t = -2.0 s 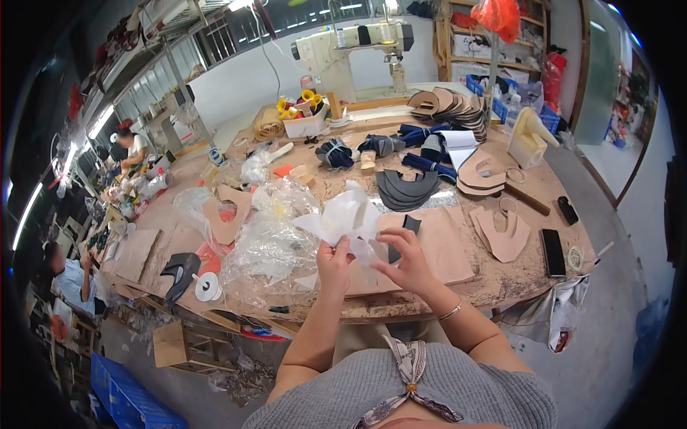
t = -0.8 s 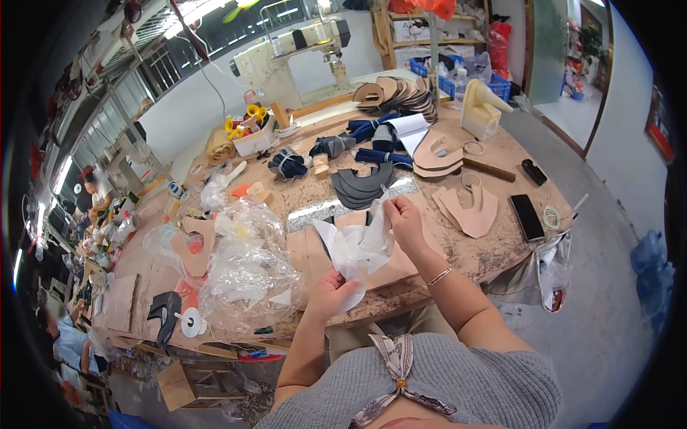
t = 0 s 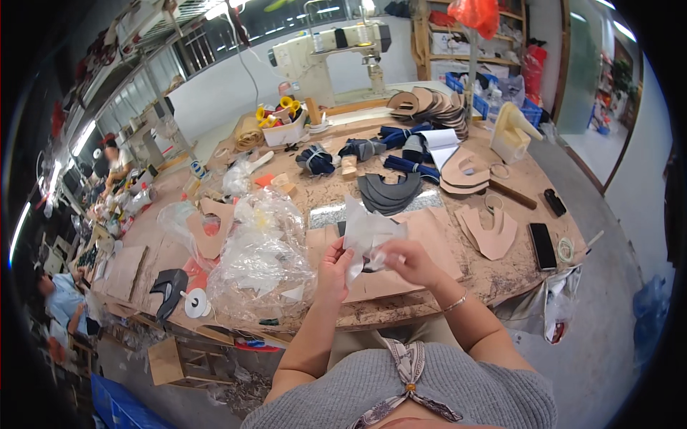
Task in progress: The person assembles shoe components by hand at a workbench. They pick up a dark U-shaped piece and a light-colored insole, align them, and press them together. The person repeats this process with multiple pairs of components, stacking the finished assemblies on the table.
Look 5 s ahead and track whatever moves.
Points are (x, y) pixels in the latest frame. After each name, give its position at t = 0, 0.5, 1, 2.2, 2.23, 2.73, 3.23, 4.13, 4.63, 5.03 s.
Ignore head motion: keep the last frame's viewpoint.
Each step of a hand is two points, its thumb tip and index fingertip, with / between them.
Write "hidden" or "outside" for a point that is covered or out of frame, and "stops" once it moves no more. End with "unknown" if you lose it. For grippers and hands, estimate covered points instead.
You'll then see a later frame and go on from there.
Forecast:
bunch of white translucent pieces: (368, 231) (377, 246) (381, 242) (425, 209) (427, 208) (440, 220) stops
white crescent toe piece: hidden hidden hidden (331, 253) (334, 253) (363, 254) (367, 259) (378, 277) (383, 279) (383, 279)
dark gray U-shaped shoe upper: (343, 230) (343, 230) (343, 230) (343, 230) (343, 230) (343, 230) (361, 261) (375, 262) (373, 287) (373, 287)
tan U-shaped lining: (493, 240) (493, 240) (493, 240) (493, 240) (493, 240) (493, 240) (493, 240) (493, 240) (496, 232) (530, 202)
left hand: (352, 250)/(350, 237) (364, 261)/(349, 245) (366, 267)/(362, 262) (309, 248)/(319, 244) (311, 248)/(323, 245) (340, 253)/(354, 246) (356, 256)/(347, 240) (397, 316)/(376, 276) (394, 312)/(373, 279) (391, 307)/(376, 278)
right hand: (384, 260)/(382, 256) (380, 250)/(384, 230) (392, 244)/(399, 228) (437, 208)/(446, 198) (439, 207)/(451, 195) (372, 253)/(375, 251) (375, 260)/(384, 251) (393, 286)/(395, 275) (482, 245)/(487, 239) (533, 204)/(534, 201)

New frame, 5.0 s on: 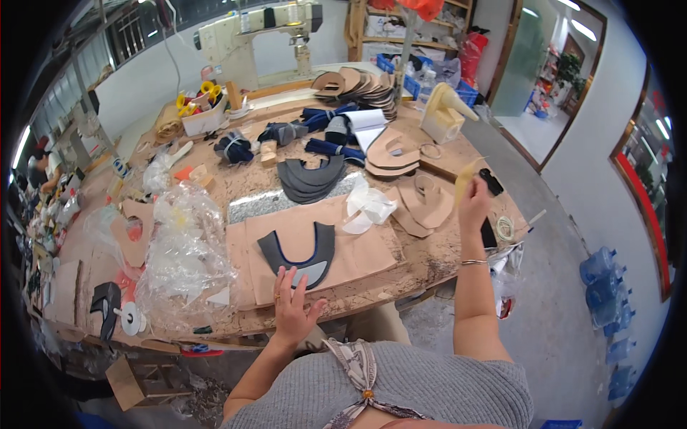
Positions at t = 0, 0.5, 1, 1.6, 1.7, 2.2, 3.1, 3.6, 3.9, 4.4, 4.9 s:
tan U-shaped lining: (465, 182) (314, 298) (301, 263) (302, 268) (302, 268) (298, 267) (306, 263) (299, 254) (296, 256) (296, 260) (292, 265)
left hand: (323, 301)/(303, 273) (304, 268)/(314, 256) (291, 265)/(280, 238) (285, 262)/(273, 249) (285, 262)/(273, 250) (273, 247)/(257, 227) (312, 267)/(295, 239) (342, 293)/(321, 252) (346, 297)/(322, 253) (346, 308)/(322, 271) (345, 306)/(322, 274)
right hand: (468, 183)/(468, 181) (347, 269)/(344, 263) (317, 257)/(319, 249) (320, 267)/(327, 252) (320, 268)/(327, 253) (320, 271)/(324, 256) (322, 250)/(326, 243) (328, 229)/(330, 233) (329, 232)/(330, 222) (308, 249)/(308, 220) (303, 266)/(299, 229)

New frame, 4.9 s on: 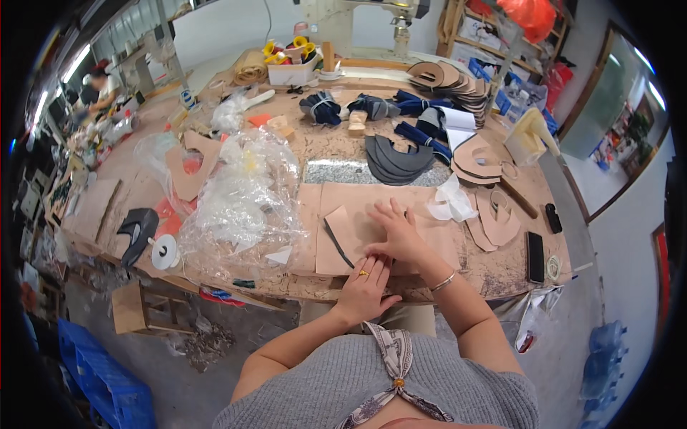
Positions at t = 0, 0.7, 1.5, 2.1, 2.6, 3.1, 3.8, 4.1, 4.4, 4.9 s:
bunch of white translucent pieces: (452, 202) (452, 202) (452, 202) (449, 200) (448, 199) (432, 219) (436, 207) (452, 194) (448, 209) (450, 196)
tan U-shaped lining: (360, 241) (361, 241) (488, 145) (488, 158) stops
dark gray U-shaped shoe upper: hidden hidden hidden (421, 119) (410, 260) (442, 284) stops
left hand: (399, 297)/(387, 259) (396, 293)/(389, 259) (377, 266)/(374, 249) (377, 264)/(375, 248) (385, 275)/(376, 244) (420, 215)/(404, 205) (419, 208)/(412, 188) (435, 218)/(434, 202) (430, 216)/(429, 212) (365, 184)/(368, 184)
right hand: (368, 245)/(374, 208) (334, 210)/(348, 186) (467, 160)/(469, 145) (415, 143)/(411, 135) (456, 209)/(463, 201) (450, 228)/(456, 220) (447, 220)/(446, 215) (450, 216)/(445, 209) (443, 223)/(436, 217) (459, 202)/(473, 194)

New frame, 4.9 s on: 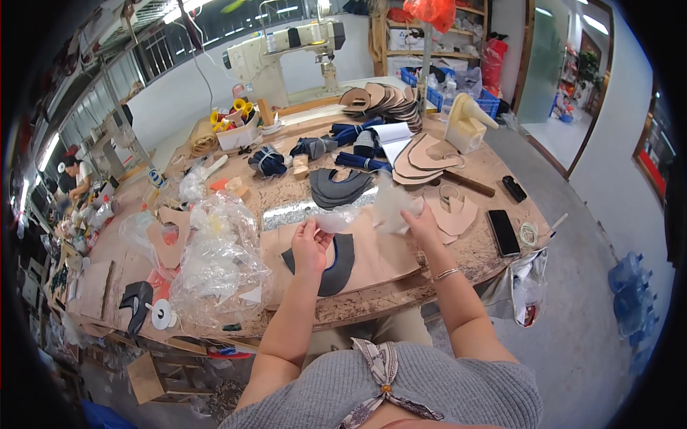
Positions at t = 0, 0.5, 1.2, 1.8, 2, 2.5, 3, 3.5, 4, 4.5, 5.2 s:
white crescent toe piece: (334, 220) (344, 242) (324, 245) (319, 279) (322, 282) (319, 283) (335, 276) (345, 273) (345, 273) (345, 273) hidden
dark gray U-shaped shoe upper: (331, 279) (331, 279) (331, 279) (331, 279) (331, 279) (284, 279) (300, 263) (322, 268) stops
tan U-shaped lining: (456, 219) (456, 219) (456, 219) (456, 219) (456, 219) (456, 219) (456, 219) (451, 213) (478, 195) (322, 293) (335, 264)
left hand: (310, 220)/(313, 219) (325, 233)/(329, 233) (301, 238)/(304, 237) (308, 280)/(296, 269) (313, 285)/(299, 270) (307, 285)/(296, 270) (352, 310)/(335, 279) (352, 308)/(338, 279) (355, 308)/(338, 276) (323, 281)/(327, 267) (318, 262)/(314, 255)
right hand: (404, 208)/(417, 197) (355, 242)/(357, 237) (443, 305)/(444, 298) (336, 276)/(340, 260) (338, 279)/(343, 263) (339, 280)/(340, 264) (354, 283)/(349, 270) (435, 226)/(442, 219) (480, 189)/(479, 195) (362, 295)/(365, 284) (350, 255)/(351, 251)

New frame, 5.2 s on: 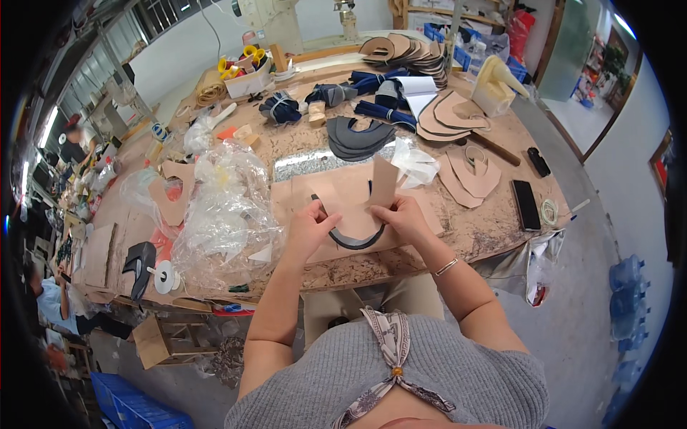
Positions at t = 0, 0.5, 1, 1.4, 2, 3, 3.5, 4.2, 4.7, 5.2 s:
left hand: (337, 217)/(333, 209) (340, 228)/(333, 216) (341, 230)/(331, 214) (325, 201)/(314, 180) (334, 205)/(328, 179) (372, 274)/(364, 224) (393, 267)/(379, 220) (404, 270)/(381, 221) (403, 277)/(379, 232) (403, 253)/(383, 224)
right hand: (372, 211)/(373, 207) (371, 220)/(378, 207) (371, 225)/(382, 214) (370, 226)/(384, 215) (369, 226)/(382, 215) (377, 218)/(379, 205) (390, 191)/(392, 192) (382, 226)/(378, 209) (378, 195)/(378, 178) (378, 192)/(377, 179)

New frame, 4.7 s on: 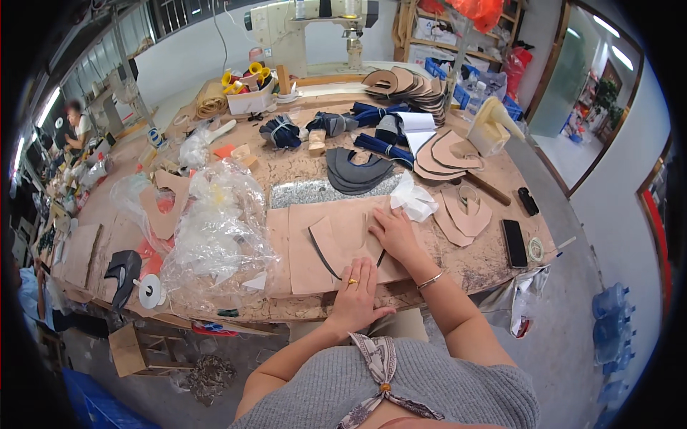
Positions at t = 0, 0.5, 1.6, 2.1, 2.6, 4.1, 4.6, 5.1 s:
bunch of white translucent pieces: (412, 198) (412, 198) (412, 198) (412, 198) (412, 198) (386, 229) (367, 231) (385, 227)
tan U-shaped lining: (348, 250) (354, 242) (463, 154) stops
dark gray U-shaped shoe upper: hidden hidden (360, 171) (353, 170) (350, 142) (346, 254) stops
left hand: (394, 311)/(373, 267) (395, 288)/(377, 259) (350, 271)/(345, 257) (357, 272)/(357, 264) (353, 270)/(350, 257) (371, 230)/(374, 229) (368, 243)/(364, 243) (358, 255)/(356, 257)
right hand: (372, 229)/(373, 213) (373, 226)/(373, 213) (420, 179)/(410, 168) (350, 184)/(352, 168) (360, 166)/(357, 162) (391, 241)/(395, 223) (384, 242)/(381, 234) (422, 188)/(417, 189)

